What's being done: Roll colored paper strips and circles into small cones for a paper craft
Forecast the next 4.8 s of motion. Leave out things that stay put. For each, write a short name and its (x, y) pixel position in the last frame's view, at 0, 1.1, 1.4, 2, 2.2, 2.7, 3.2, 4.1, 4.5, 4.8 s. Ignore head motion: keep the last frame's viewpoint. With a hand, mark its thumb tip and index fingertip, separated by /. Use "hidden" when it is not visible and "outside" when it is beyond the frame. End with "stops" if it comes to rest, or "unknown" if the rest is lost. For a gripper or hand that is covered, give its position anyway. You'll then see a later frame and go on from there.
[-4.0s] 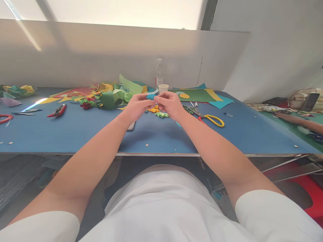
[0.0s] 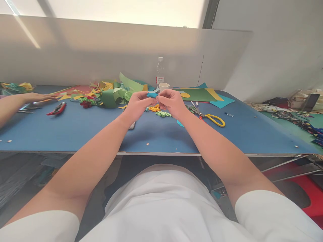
teal paper piece: (152, 95) (152, 95) (153, 95) (152, 96) (152, 96) (152, 95) (152, 94) (151, 94) (151, 91) (149, 87)
left hand: (156, 102)/(155, 103) (157, 102)/(156, 102) (157, 101)/(156, 101) (157, 102)/(155, 102) (156, 101)/(154, 103) (157, 101)/(154, 103) (158, 101)/(156, 101) (155, 101)/(152, 102) (152, 101)/(148, 101) (153, 96)/(149, 97)
right hand: (155, 98)/(159, 100) (155, 98)/(157, 98) (156, 98)/(158, 98) (154, 98)/(158, 99) (153, 98)/(157, 100) (152, 96)/(155, 98) (154, 96)/(157, 99) (150, 96)/(155, 99) (147, 92)/(154, 98) (143, 86)/(154, 94)

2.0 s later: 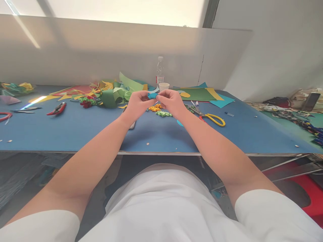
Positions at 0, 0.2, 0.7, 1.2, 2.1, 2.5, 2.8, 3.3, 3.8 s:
teal paper piece: (152, 95) (152, 96) (152, 95) (152, 94) (151, 94) (151, 91) (148, 87) (148, 88) (144, 100)
left hand: (157, 102)/(155, 102) (156, 101)/(154, 103) (157, 101)/(154, 102) (158, 100)/(156, 101) (155, 101)/(152, 102) (152, 100)/(148, 101) (153, 96)/(149, 97) (152, 96)/(151, 96) (150, 107)/(148, 107)
right hand: (154, 98)/(158, 99) (153, 98)/(157, 100) (152, 96)/(155, 98) (154, 96)/(157, 99) (150, 95)/(155, 99) (147, 92)/(154, 98) (143, 86)/(154, 94) (146, 90)/(152, 96) (144, 97)/(148, 101)

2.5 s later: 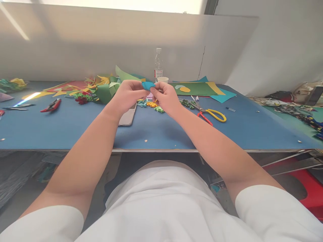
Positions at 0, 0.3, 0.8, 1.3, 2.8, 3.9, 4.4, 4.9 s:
teal paper piece: (148, 85) (146, 81) (145, 83) (141, 96) (147, 103) (146, 98) (157, 111) (157, 115)
left hand: (150, 96)/(146, 96) (150, 91)/(146, 92) (150, 91)/(149, 91) (148, 103)/(146, 103) (121, 118)/(125, 108) (139, 117)/(129, 106) (163, 113)/(159, 117) (162, 117)/(159, 123)
right hand: (144, 87)/(152, 93) (140, 80)/(151, 89) (144, 85)/(150, 91) (142, 93)/(146, 97) (148, 102)/(151, 107) (147, 97)/(150, 103) (157, 108)/(161, 114) (156, 113)/(160, 118)

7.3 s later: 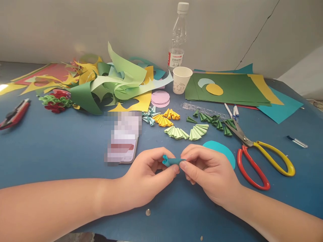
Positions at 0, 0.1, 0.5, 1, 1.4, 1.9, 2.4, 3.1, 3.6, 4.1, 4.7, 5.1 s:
left hand: (181, 166)/(178, 172) (181, 166)/(178, 172) (180, 168)/(177, 173) (175, 166)/(173, 172) (176, 168)/(174, 172) (177, 168)/(173, 174) (180, 165)/(178, 174) (176, 168)/(176, 174) (177, 168)/(175, 179) (177, 167)/(177, 176) stops
right hand: (179, 164)/(183, 170) (178, 164)/(182, 171) (177, 164)/(183, 171) (175, 166)/(181, 169) (175, 166)/(180, 166) (175, 166)/(179, 166) (175, 171)/(186, 167) (178, 167)/(185, 171) stops

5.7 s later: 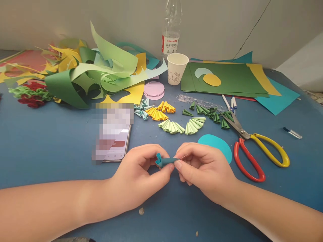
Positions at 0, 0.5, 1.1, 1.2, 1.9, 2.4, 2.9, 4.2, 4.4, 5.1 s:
teal paper piece: (165, 161) (164, 161) (165, 163) (165, 163) (164, 162) (166, 160) (168, 155) (169, 164) stops
left hand: (171, 165)/(170, 171) (168, 166)/(168, 171) (171, 166)/(169, 174) (171, 165)/(169, 174) (171, 165)/(171, 174) (170, 163)/(171, 171) (171, 160)/(168, 171) (174, 170)/(170, 179) (172, 170)/(170, 178) (171, 168)/(168, 175)
right hand: (171, 164)/(176, 166) (171, 168)/(175, 168) (172, 167)/(178, 171) (172, 166)/(176, 168) (171, 170)/(179, 171) (172, 167)/(177, 169) (174, 158)/(176, 162) (168, 174)/(182, 173) (170, 170)/(182, 174) (172, 165)/(174, 170)

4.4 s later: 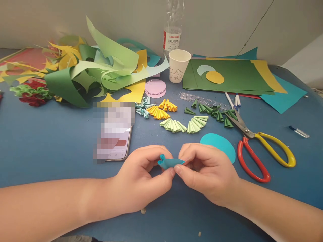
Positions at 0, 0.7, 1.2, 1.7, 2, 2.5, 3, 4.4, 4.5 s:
teal paper piece: (170, 163) (171, 162) (171, 164) (171, 166) (170, 166) (170, 161) (171, 162) (176, 155) (176, 155)
left hand: (174, 170)/(172, 178) (173, 168)/(170, 175) (174, 168)/(172, 174) (172, 169)/(173, 174) (173, 170)/(172, 178) (173, 165)/(171, 174) (173, 167)/(170, 176) (177, 163)/(166, 165) (176, 162)/(167, 164)
right hand: (172, 170)/(184, 173) (174, 164)/(176, 169) (176, 168)/(176, 172) (177, 169)/(178, 174) (175, 172)/(178, 175) (173, 164)/(178, 168) (172, 169)/(180, 171) (176, 159)/(179, 164) (176, 159)/(178, 164)

